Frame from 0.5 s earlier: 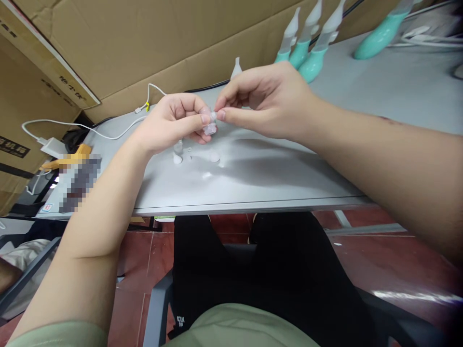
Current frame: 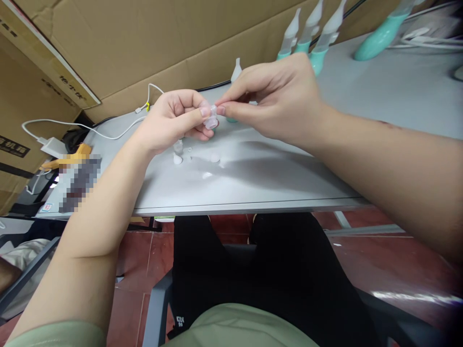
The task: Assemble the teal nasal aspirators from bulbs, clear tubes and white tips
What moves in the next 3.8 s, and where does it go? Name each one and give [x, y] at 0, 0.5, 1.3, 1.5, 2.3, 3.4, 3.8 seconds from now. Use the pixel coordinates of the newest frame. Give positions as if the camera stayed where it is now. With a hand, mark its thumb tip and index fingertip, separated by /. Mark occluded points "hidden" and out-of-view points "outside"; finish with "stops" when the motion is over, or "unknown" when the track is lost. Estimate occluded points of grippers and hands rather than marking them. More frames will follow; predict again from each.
clear plastic tube: [209, 116] [210, 119] [208, 123] [208, 122] [210, 124] [209, 141] [209, 142]
left hand: [220, 107]/[201, 116] [216, 117]/[203, 122] [215, 116]/[207, 106] [217, 120]/[210, 115] [226, 122]/[208, 118] [205, 151]/[213, 138] [211, 150]/[216, 136]
right hand: [211, 107]/[218, 116] [203, 112]/[219, 117] [199, 122]/[217, 121] [201, 124]/[216, 125] [206, 128]/[222, 120] [221, 148]/[222, 142] [230, 138]/[224, 139]

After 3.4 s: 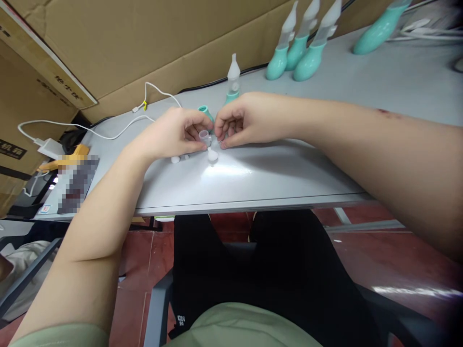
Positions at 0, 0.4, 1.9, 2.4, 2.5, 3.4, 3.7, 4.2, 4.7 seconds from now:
white cone tip: [212, 155] [212, 155] [210, 102] [211, 96] [211, 94] [212, 98] [212, 94] [212, 98] [207, 107]
left hand: [202, 149]/[210, 136] [207, 148]/[212, 134] [223, 109]/[201, 124] [215, 101]/[203, 118] [216, 96]/[203, 117] [213, 101]/[201, 119] [216, 95]/[204, 117] [214, 98]/[200, 118] [210, 116]/[194, 119]
right hand: [218, 146]/[219, 140] [227, 136]/[221, 137] [195, 116]/[204, 102] [206, 98]/[209, 101] [206, 103]/[207, 99] [203, 111]/[219, 99] [209, 102]/[202, 99] [199, 108]/[221, 99] [205, 118]/[215, 110]

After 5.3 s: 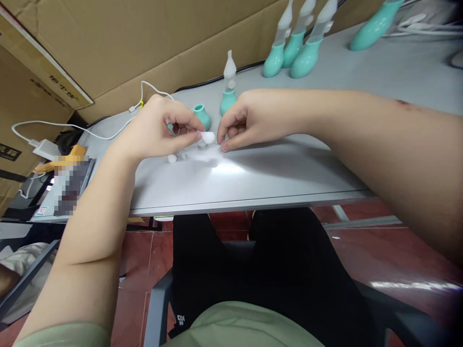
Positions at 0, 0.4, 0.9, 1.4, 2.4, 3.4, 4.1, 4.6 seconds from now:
white cone tip: [208, 138] [204, 149] [204, 152] stops
teal bulb: [228, 102] [228, 102] [228, 102] [228, 102] [238, 87] [188, 114] stops
clear plastic tube: [229, 83] [229, 83] [229, 83] [229, 83] [246, 51] [207, 99] [208, 102] [209, 102]
white cone tip: [229, 67] [229, 67] [229, 67] [229, 67] [250, 21] [225, 83] [228, 90] [228, 88]
left hand: [203, 140]/[201, 140] [190, 146]/[198, 151] [198, 148]/[200, 152] [201, 135]/[195, 143] [201, 120]/[200, 127] [210, 109]/[203, 106] [209, 107]/[200, 113] [211, 108]/[202, 116]
right hand: [221, 149]/[219, 145] [224, 156]/[219, 150] [213, 149]/[216, 147] [261, 18]/[280, 39] [234, 68]/[243, 61] [192, 111]/[204, 95] [199, 110]/[213, 101] [199, 117]/[215, 102]

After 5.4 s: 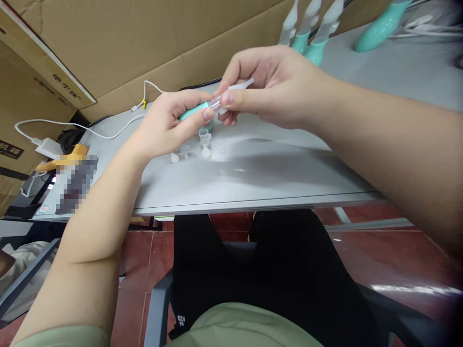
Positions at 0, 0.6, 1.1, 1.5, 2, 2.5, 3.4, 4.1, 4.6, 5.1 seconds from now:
clear plastic tube: [216, 104] [214, 106] [214, 106] [215, 105] [215, 103] [213, 107] [215, 112] [218, 99] [220, 100] [226, 101]
white cone tip: [237, 89] [237, 90] [238, 90] [238, 88] [248, 71] [247, 98] [245, 124] stops
left hand: [218, 109]/[208, 119] [220, 112]/[207, 123] [221, 112]/[206, 124] [223, 107]/[207, 124] [215, 109]/[209, 118] [209, 116]/[201, 117] [215, 124]/[208, 121] [228, 112]/[207, 108] [230, 110]/[204, 114] [226, 114]/[202, 121]
right hand: [207, 121]/[223, 102] [205, 120]/[221, 103] [207, 122]/[223, 104] [214, 125]/[224, 102] [211, 106]/[225, 85] [239, 118]/[230, 110] [239, 131]/[234, 126] [206, 107]/[212, 104] [202, 105]/[219, 101] [205, 101]/[226, 97]

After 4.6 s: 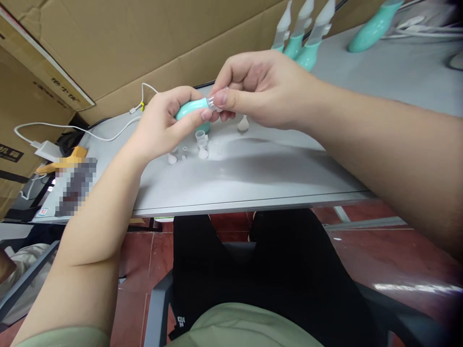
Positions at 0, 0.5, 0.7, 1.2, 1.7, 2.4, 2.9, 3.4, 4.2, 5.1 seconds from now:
teal bulb: [191, 109] [190, 112] [194, 111] [208, 117] [222, 122] [235, 102] [238, 110] [230, 116] stops
clear plastic tube: [215, 102] [220, 104] [235, 75] [246, 77] [240, 101] [252, 72] [266, 53] [252, 62] [222, 72] [223, 83]
left hand: [224, 112]/[201, 115] [220, 117]/[198, 123] [217, 116]/[207, 111] [230, 126]/[215, 110] [230, 129]/[236, 108] [229, 96]/[238, 92] [237, 105]/[235, 114] [248, 87]/[241, 39] [239, 82]/[220, 85] [260, 96]/[220, 97]
right hand: [198, 107]/[214, 103] [201, 103]/[221, 99] [212, 58]/[241, 68] [223, 96]/[233, 87] [227, 117]/[231, 112] [239, 88]/[248, 85] [249, 77]/[261, 59] [228, 87]/[258, 48] [223, 79]/[230, 70] [211, 92]/[235, 87]

